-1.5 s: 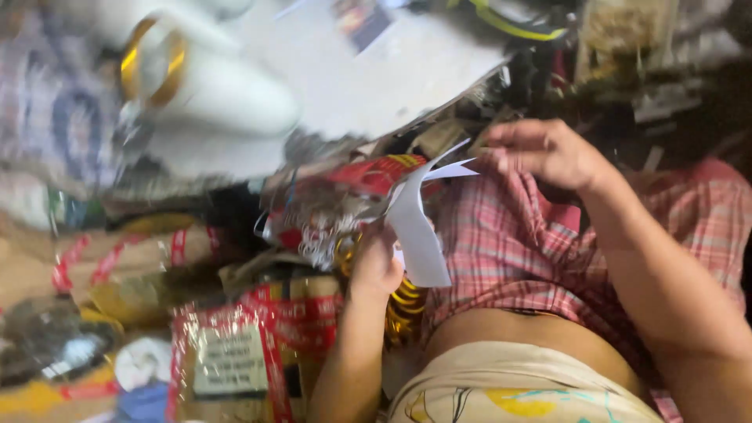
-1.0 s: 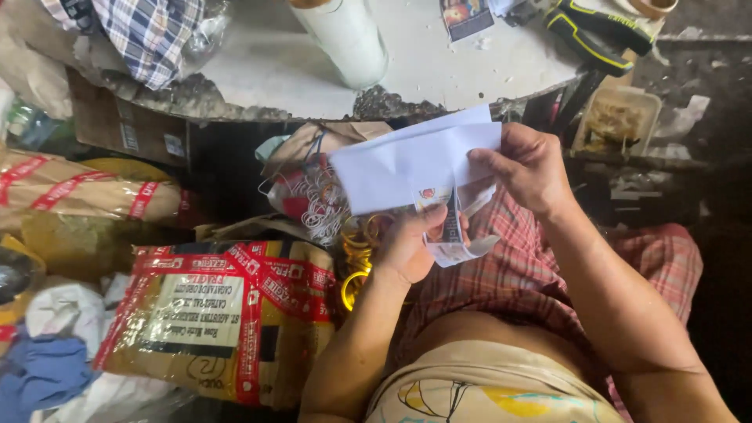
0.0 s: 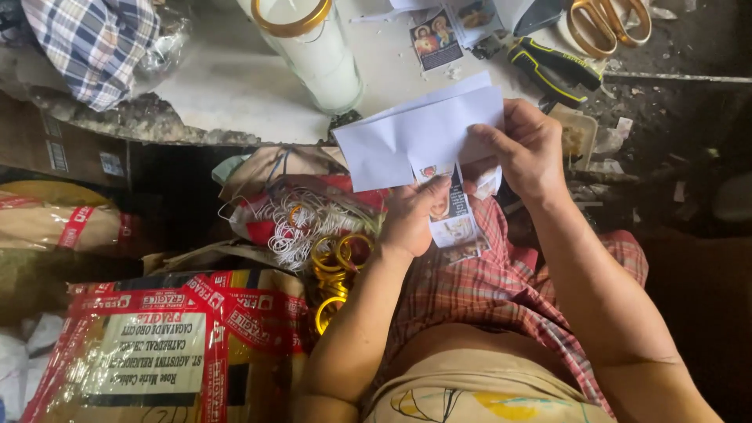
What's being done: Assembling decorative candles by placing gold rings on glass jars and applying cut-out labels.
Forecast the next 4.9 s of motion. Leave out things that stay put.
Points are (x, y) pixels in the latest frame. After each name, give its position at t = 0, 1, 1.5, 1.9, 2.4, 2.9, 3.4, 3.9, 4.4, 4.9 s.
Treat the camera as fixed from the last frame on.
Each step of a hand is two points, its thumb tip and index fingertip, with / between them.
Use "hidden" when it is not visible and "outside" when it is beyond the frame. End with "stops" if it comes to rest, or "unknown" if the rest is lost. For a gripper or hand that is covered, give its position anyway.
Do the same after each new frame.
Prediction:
printed picture label paper: (425, 147) (444, 163) (434, 141) (447, 148) (451, 152) (437, 145) (434, 132) (435, 128) (429, 123) (425, 101)
gold-handled scissors: (602, 21) (602, 21) (602, 21) (602, 21) (602, 21) (602, 21) (602, 21) (596, 4) (638, 103) (492, 183)
left hand: (458, 181)/(458, 188) (467, 194)/(471, 229) (446, 153)/(475, 162) (473, 156)/(477, 131) (483, 174)/(483, 160) (462, 158)/(471, 155) (442, 142)/(461, 148) (444, 150)/(468, 159) (441, 137)/(463, 155) (453, 121)/(463, 150)
right hand: (466, 131)/(475, 116) (504, 124)/(495, 109) (522, 201)/(509, 189) (505, 249)/(505, 248) (488, 278)/(518, 217) (503, 259)/(501, 245) (502, 247)/(501, 232) (597, 14)/(624, 8) (593, 152)/(601, 128) (481, 199)/(461, 168)

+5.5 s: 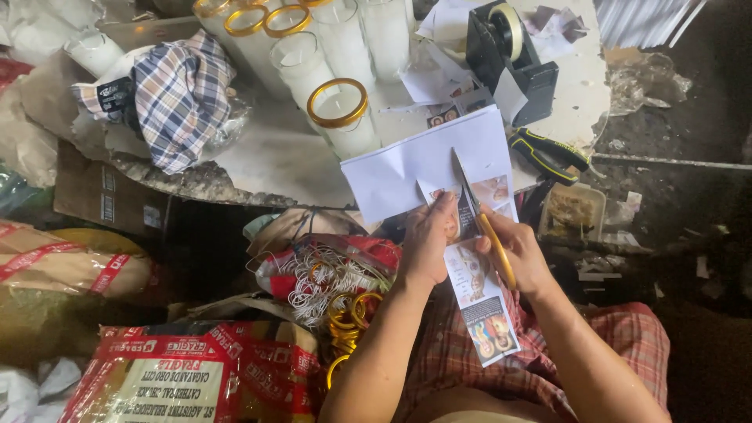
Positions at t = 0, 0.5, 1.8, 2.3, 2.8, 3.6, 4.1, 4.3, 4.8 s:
printed picture label paper: (437, 176) (433, 166) (413, 121) (406, 182) (457, 237) (465, 204) (438, 235) (445, 248) (455, 244)
gold-handled scissors: (484, 223) (480, 213) (464, 136) (484, 101) (513, 195) (521, 253) (533, 333) (516, 340) (500, 324)
left hand: (464, 191)/(473, 211) (455, 181)/(468, 202) (448, 123)/(453, 147) (442, 200)/(444, 225) (471, 271)/(450, 292) (459, 249)/(454, 232) (426, 251)/(417, 238) (426, 263)/(424, 260) (431, 258)/(430, 253)
right hand: (467, 240)/(460, 213) (465, 229)/(460, 204) (450, 136)/(459, 161) (462, 98)/(457, 137) (490, 232)/(502, 213) (486, 255)/(504, 234) (519, 352)/(518, 342) (510, 366)/(511, 358) (497, 355)/(497, 347)

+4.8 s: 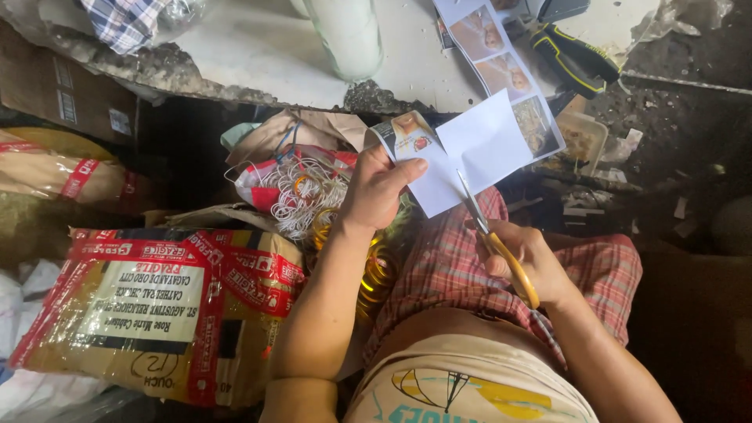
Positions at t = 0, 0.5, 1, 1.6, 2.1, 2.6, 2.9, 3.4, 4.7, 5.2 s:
printed picture label paper: (452, 153) (452, 156) (433, 153) (449, 37) (480, 186) (457, 207) (457, 211) (423, 213) (448, 222) (449, 223)
gold-handled scissors: (491, 237) (491, 236) (494, 222) (563, 94) (541, 155) (514, 218) (505, 218) (510, 262) (502, 254) (501, 251)
blank white paper scrap: hidden hidden (495, 131) (491, 182) hidden hidden hidden hidden hidden hidden
left hand: (424, 167)/(424, 162) (431, 162)/(424, 166) (436, 157)/(430, 162) (461, 45)/(462, 23) (494, 222)/(491, 217) (471, 205)/(468, 190) (473, 217)/(428, 173) (428, 214)/(431, 173) (445, 227)/(466, 189) (448, 226)/(472, 188)
right hand: (482, 268)/(482, 261) (480, 265)/(484, 261) (478, 254)/(484, 241) (525, 121)/(532, 142) (488, 188)/(501, 151) (473, 245)/(483, 217) (466, 241)/(477, 212) (509, 288)/(511, 275) (496, 285)/(495, 260) (497, 279)/(499, 266)

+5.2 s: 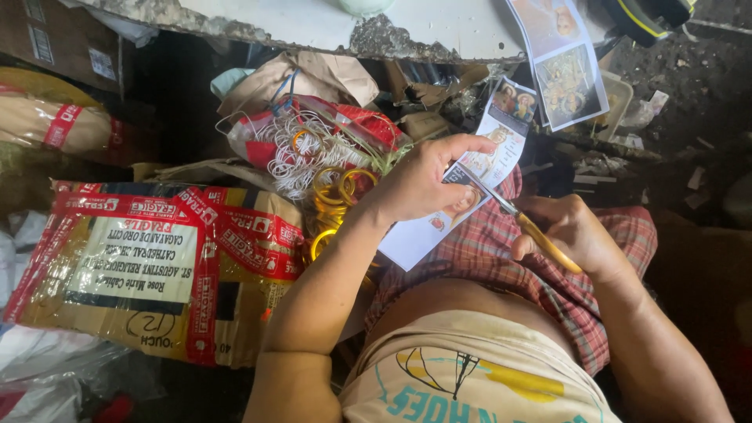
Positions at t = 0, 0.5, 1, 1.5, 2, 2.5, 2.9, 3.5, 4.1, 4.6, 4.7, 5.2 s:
printed picture label paper: (464, 186) (447, 185) (446, 25) (451, 50) (513, 137) (513, 168) (513, 152) (513, 143) (590, 118) (499, 130) (483, 116) outside
gold-handled scissors: (522, 219) (554, 232) (719, 15) outside outside stops
paper strip with two pictures: hidden (490, 119) outside outside stops
Virgin Mary picture label: hidden hidden hidden hidden hidden hidden hidden (467, 108) outside stops
left hand: (463, 189)/(493, 145) (472, 171)/(503, 115) outside outside (522, 102)/(479, 37) (520, 184)/(530, 127) (509, 189)/(514, 123) (496, 132)/(503, 134) outside (494, 115)/(486, 134) (476, 112)/(474, 125) outside
right hand: (511, 247)/(513, 234) (551, 249)/(527, 222) (680, 38)/outside outside (500, 158)/(521, 127) (514, 176)/(523, 158) (497, 213)/(522, 144) (531, 162)/(531, 149) (595, 133)/(592, 121) (504, 144)/(509, 130) (494, 130)/(499, 118) outside

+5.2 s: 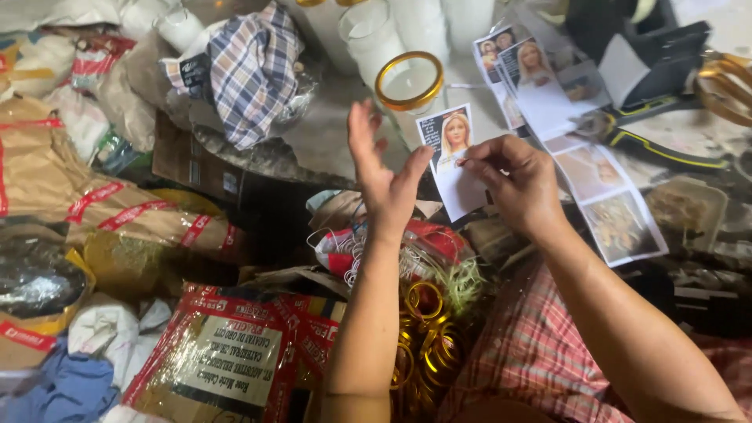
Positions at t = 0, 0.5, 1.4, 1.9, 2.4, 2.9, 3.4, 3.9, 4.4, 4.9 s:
printed picture label paper: (455, 161) (450, 148) (444, 169) (458, 151) (460, 148) (444, 158) (425, 169) (441, 183) (448, 188) (428, 188)
glass candle with gold ring: (414, 103) (413, 106) (411, 128) (438, 109) (440, 105) (436, 118) (420, 121) (424, 131) (419, 144) (399, 144)
left hand: (433, 147)/(355, 106) (425, 125)/(371, 78) (428, 152)/(394, 94) (449, 123)/(420, 73) (454, 115)/(424, 65) (427, 111)/(425, 80) (399, 121)/(427, 119) (402, 150)/(410, 95) (422, 179)/(417, 101) (405, 191)/(410, 91)
right hand: (467, 163)/(472, 155) (462, 147)/(467, 141) (443, 133)/(455, 136) (462, 97)/(468, 110) (464, 97)/(469, 109) (454, 112)/(479, 106) (433, 135)/(463, 128) (448, 155)/(477, 153) (456, 159)/(480, 158) (442, 158)/(465, 170)

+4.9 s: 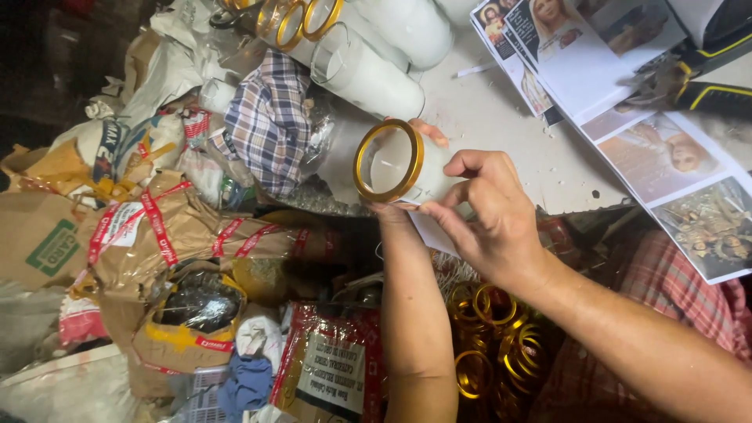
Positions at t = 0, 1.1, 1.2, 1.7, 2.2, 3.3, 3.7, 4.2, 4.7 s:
printed picture label paper: (430, 226) (449, 213) (451, 212) (452, 209) (444, 206) (445, 203) (448, 199) (450, 202) (446, 194)
glass candle with gold ring: (409, 165) (414, 159) (413, 156) (415, 156) (413, 159) (415, 159) (420, 155) (415, 152) (410, 142)
left hand: (420, 220)/(393, 117) (397, 197)/(380, 134) (398, 197)/(381, 134) (403, 195)/(380, 131) (414, 196)/(384, 135) (420, 202)/(387, 132) (418, 197)/(384, 130) (404, 196)/(384, 133) (396, 185)/(382, 134)
right hand: (426, 201)/(454, 209) (441, 183)/(459, 176) (442, 181)/(458, 176) (443, 176)/(460, 171) (438, 179)/(456, 170) (444, 191)/(463, 179) (450, 194)/(466, 183) (450, 194)/(465, 182) (447, 189)/(461, 177)

